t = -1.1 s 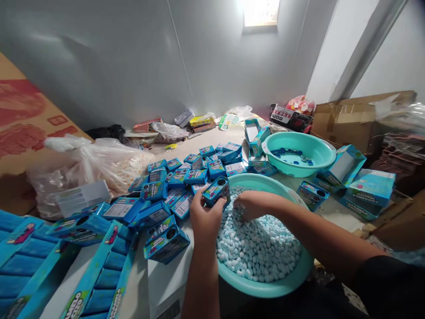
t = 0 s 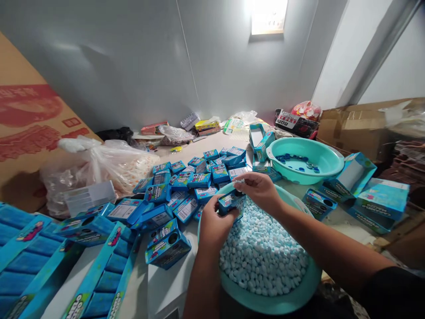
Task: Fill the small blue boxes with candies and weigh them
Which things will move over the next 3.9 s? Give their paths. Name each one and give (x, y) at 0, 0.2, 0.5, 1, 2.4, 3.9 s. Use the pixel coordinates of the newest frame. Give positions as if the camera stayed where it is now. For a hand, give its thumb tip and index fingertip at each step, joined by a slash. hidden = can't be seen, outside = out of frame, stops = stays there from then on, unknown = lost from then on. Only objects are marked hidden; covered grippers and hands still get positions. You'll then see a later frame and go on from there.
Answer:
small blue candy box: (230, 203) (230, 203) (229, 204) (227, 204) (227, 202) (328, 218)
left hand: (238, 208)/(231, 197) (238, 208)/(231, 196) (238, 208)/(231, 195) (237, 208)/(231, 195) (237, 207)/(230, 196) (233, 172)/(230, 167)
right hand: (233, 185)/(234, 182) (232, 186)/(232, 183) (231, 190)/(232, 188) (233, 191)/(233, 189) (232, 188)/(231, 185) (324, 225)/(325, 224)

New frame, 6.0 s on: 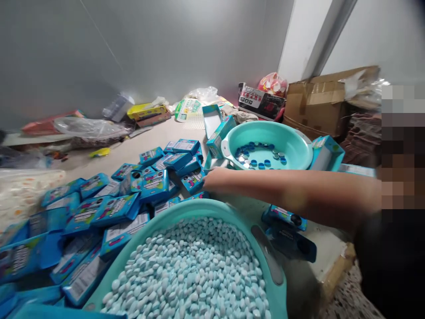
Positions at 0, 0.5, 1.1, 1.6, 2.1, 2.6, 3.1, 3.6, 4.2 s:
small blue candy box: hidden hidden outside (121, 288) (130, 282) (138, 272) (138, 259) (144, 267) (144, 269)
right hand: (216, 190)/(214, 193) (215, 197)/(213, 199) (184, 310)/(185, 276) (197, 295)/(185, 240) (165, 286)/(175, 278) (176, 271)/(175, 304) (153, 293)/(165, 289) (150, 285)/(156, 277) (169, 240)/(162, 245)

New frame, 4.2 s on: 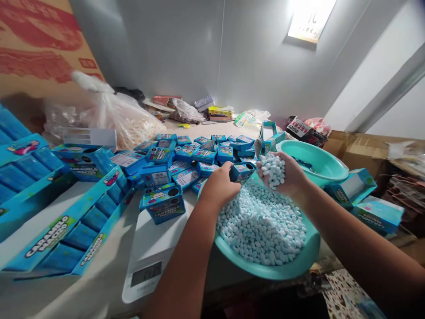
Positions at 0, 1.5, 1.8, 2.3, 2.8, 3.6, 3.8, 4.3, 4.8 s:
small blue candy box: (242, 172) (248, 179) (249, 179) (249, 178) (246, 174) (236, 169) (236, 168) (235, 169) (234, 165)
handful of pale blue candies: (272, 170) (275, 156) (273, 158) (268, 156) (263, 158) hidden hidden hidden hidden
left hand: (235, 185)/(237, 173) (241, 192)/(245, 180) (241, 192)/(245, 181) (242, 190)/(243, 183) (240, 184)/(241, 177) (232, 176)/(233, 167) (234, 175)/(234, 167) (233, 175)/(232, 166) (232, 173)/(229, 163)
right hand: (269, 157)/(265, 158) (282, 142)/(274, 142) (280, 142)/(272, 142) (279, 139)/(269, 137) (279, 137)/(260, 138) (243, 162)/(243, 160) (246, 160)/(246, 159) (247, 159)/(243, 163) (253, 155)/(249, 157)

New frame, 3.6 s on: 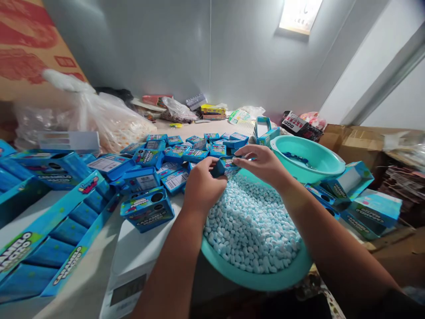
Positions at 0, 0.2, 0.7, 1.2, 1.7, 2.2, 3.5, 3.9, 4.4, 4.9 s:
small blue candy box: (226, 167) (227, 167) (225, 168) (224, 163) (218, 160) (224, 166) (239, 182) stops
handful of pale blue candies: hidden hidden hidden hidden hidden hidden (254, 160) (253, 162) (251, 170) (251, 173)
left hand: (223, 176)/(224, 166) (224, 174)/(224, 165) (223, 175)/(222, 165) (221, 172)/(219, 162) (222, 167)/(213, 159) (228, 175)/(214, 157) (240, 191)/(240, 180) (240, 191)/(240, 181) (241, 191)/(243, 180) (241, 191)/(244, 180)
right hand: (232, 160)/(234, 158) (237, 158)/(236, 157) (237, 157)/(233, 160) (244, 152)/(240, 154) (233, 219)/(229, 194) (239, 189)/(245, 189) (253, 142)/(252, 148) (254, 140)/(255, 151) (250, 140)/(250, 155) (254, 135)/(248, 156)

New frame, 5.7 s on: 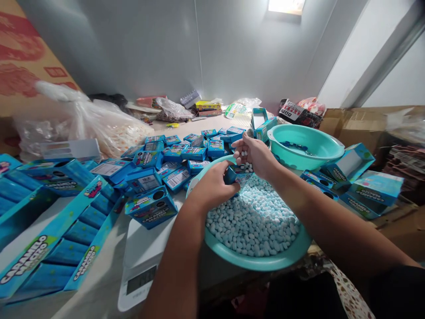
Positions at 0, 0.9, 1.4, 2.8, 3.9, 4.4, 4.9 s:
small blue candy box: (237, 174) (234, 166) (231, 166) (233, 163) (325, 173) hidden hidden
left hand: (239, 184)/(243, 167) (235, 174)/(231, 166) (230, 172)/(226, 169) (231, 169)/(226, 157) unknown
right hand: (241, 126)/(234, 146) (254, 118)/(243, 143) (236, 143)/(244, 160) (230, 167)/(228, 156) (322, 167)/(325, 176) (213, 142)/(215, 139) (212, 154)/(208, 133)

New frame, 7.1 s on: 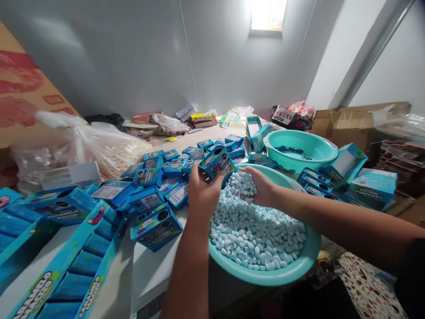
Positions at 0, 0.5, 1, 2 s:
small blue candy box: (216, 166) (228, 173) (238, 180) (236, 182)
handful of pale blue candies: (242, 184) (262, 147) (257, 152) (252, 159)
left hand: (225, 170)/(212, 163) (232, 180)/(226, 171) (239, 190)/(236, 179) (239, 193)/(235, 182)
right hand: (238, 167)/(233, 177) (261, 132)/(251, 131) (259, 138)/(249, 137) (252, 144)/(252, 146)

